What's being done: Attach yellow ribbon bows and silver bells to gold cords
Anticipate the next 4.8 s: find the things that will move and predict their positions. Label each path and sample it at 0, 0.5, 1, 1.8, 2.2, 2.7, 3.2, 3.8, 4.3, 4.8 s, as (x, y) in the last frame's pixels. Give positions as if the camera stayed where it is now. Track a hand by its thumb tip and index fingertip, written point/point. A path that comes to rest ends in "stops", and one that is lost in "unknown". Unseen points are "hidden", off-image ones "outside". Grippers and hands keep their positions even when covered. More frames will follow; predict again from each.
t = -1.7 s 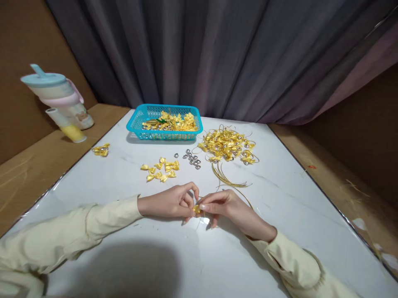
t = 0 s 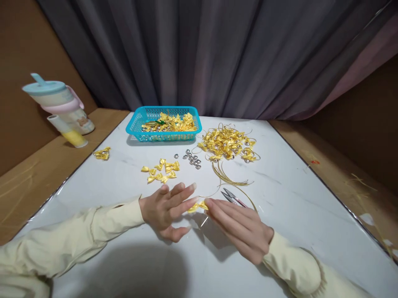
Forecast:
yellow ribbon bow: (198, 206) (196, 203) (197, 198) (197, 188) (200, 188) (197, 188) (197, 189) (198, 190) stops
gold cord: (244, 194) (244, 194) (245, 195) (244, 193) (250, 202) (246, 195) (243, 192) stops
left hand: (184, 228)/(198, 208) (191, 207)/(199, 201) (193, 200)/(195, 200) (196, 187)/(195, 197) (197, 188)/(198, 197) (197, 187)/(195, 193) (195, 188)/(194, 193) (196, 189)/(195, 194) (197, 190)/(194, 195) (198, 195)/(194, 200)
right hand: (226, 230)/(203, 220) (218, 220)/(203, 213) (216, 207)/(201, 202) (202, 194)/(199, 196) (205, 192)/(202, 194) (202, 196)/(200, 203) (200, 199)/(201, 212) (200, 200)/(202, 215) (198, 201)/(201, 216) (198, 202)/(199, 218)

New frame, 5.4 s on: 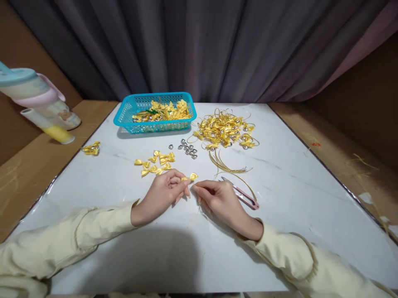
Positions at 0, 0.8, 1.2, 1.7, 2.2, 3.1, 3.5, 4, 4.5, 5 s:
left hand: (193, 180)/(187, 185) (192, 180)/(189, 189) (190, 177)/(189, 186) (193, 180)/(191, 187) (192, 177)/(189, 188) (191, 176)/(188, 186) (191, 176)/(189, 187) (192, 176)/(187, 188) (196, 181)/(186, 191) (187, 183)/(189, 194)
right hand: (196, 188)/(194, 201) (199, 187)/(195, 197) (201, 180)/(197, 187) (196, 183)/(192, 188) (195, 180)/(193, 186) (193, 186)/(194, 198) (193, 186)/(195, 200) (193, 186)/(195, 200) (192, 184)/(194, 201) (197, 191)/(195, 202)

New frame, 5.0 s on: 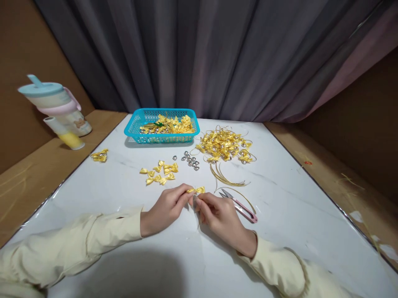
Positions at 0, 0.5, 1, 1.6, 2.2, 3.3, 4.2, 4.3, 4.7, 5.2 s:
yellow ribbon bow: (196, 191) (197, 190) (201, 188) (199, 202) (198, 204) (197, 211) (196, 206) (199, 213) (201, 222) hidden
gold cord: (240, 193) (246, 201) (238, 194) (240, 197) (205, 195) (212, 191) (209, 191) (208, 192) (205, 195) (202, 196)
left hand: (191, 192)/(192, 203) (194, 191)/(194, 201) (198, 194)/(203, 190) (198, 195)/(201, 206) (202, 200)/(199, 208) (199, 205)/(194, 212) (194, 200)/(193, 209) (193, 213)/(195, 219) (188, 227)/(197, 221) (185, 224)/(192, 222)
right hand: (200, 201)/(197, 212) (205, 192)/(205, 195) (201, 195)/(199, 188) (203, 195)/(201, 177) (209, 181)/(216, 169) (250, 168)/(245, 173) (220, 136)/(216, 137) (205, 139)/(202, 140) (182, 155)/(180, 155) (178, 154)/(178, 157)

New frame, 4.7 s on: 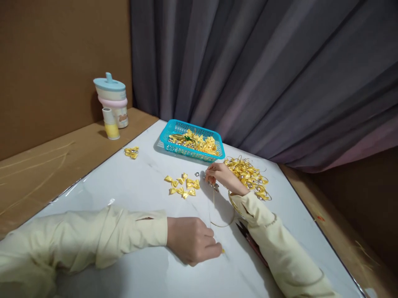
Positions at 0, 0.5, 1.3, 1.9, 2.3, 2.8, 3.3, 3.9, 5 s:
yellow ribbon bow: (222, 251) hidden hidden hidden hidden (221, 233) (220, 213) (218, 205) (219, 197)
silver bell: (197, 174) (197, 174) (197, 174) hidden hidden hidden (342, 200) hidden (237, 244)
left hand: (208, 252)/(217, 248) (203, 247)/(211, 247) (205, 247)/(210, 247) (204, 246)/(209, 249) (204, 246)/(209, 250) (209, 231)/(215, 234) (215, 212)/(219, 216) (215, 205)/(216, 211) (218, 196)/(218, 200)
right hand: (208, 174)/(208, 174) (205, 172)/(205, 175) (202, 176)/(202, 180) (203, 179)/(194, 173) (200, 178)/(197, 181) (233, 150)/(233, 152) (361, 196)/(351, 199) unknown

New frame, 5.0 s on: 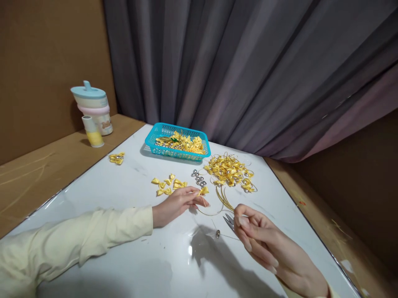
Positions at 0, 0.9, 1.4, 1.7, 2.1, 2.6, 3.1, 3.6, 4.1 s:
yellow ribbon bow: (203, 192) (205, 201) (208, 205) stops
silver bell: (218, 233) (203, 218) stops
left hand: (201, 192)/(202, 195) (206, 199)/(202, 204) (207, 204)/(203, 209) stops
right hand: (237, 218)/(239, 226) (217, 206)/(214, 220) (216, 208)/(214, 218) (219, 208)/(219, 221) (216, 208)/(216, 221) (214, 208)/(213, 223) (214, 210)/(215, 225) stops

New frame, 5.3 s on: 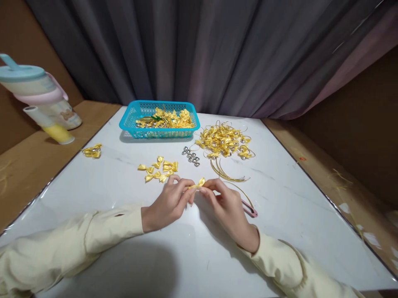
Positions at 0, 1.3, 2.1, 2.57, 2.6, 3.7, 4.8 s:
yellow ribbon bow: (198, 185) (205, 209) (207, 198) (206, 189) (206, 189) (202, 191) (195, 187)
gold cord: hidden hidden (216, 184) (220, 191) (220, 191) (220, 187) (232, 184)
silver bell: hidden hidden hidden hidden hidden (199, 208) (199, 187)
left hand: (192, 190)/(195, 194) (195, 208)/(205, 210) (201, 198)/(203, 206) (203, 188)/(202, 195) (203, 187)/(201, 195) (202, 188)/(197, 194) (196, 182)/(192, 191)
right hand: (203, 188)/(204, 191) (198, 190)/(209, 208) (225, 158)/(222, 172) (235, 152)/(238, 163) (234, 152)/(238, 163) (236, 158)/(239, 158) (212, 197)/(198, 185)

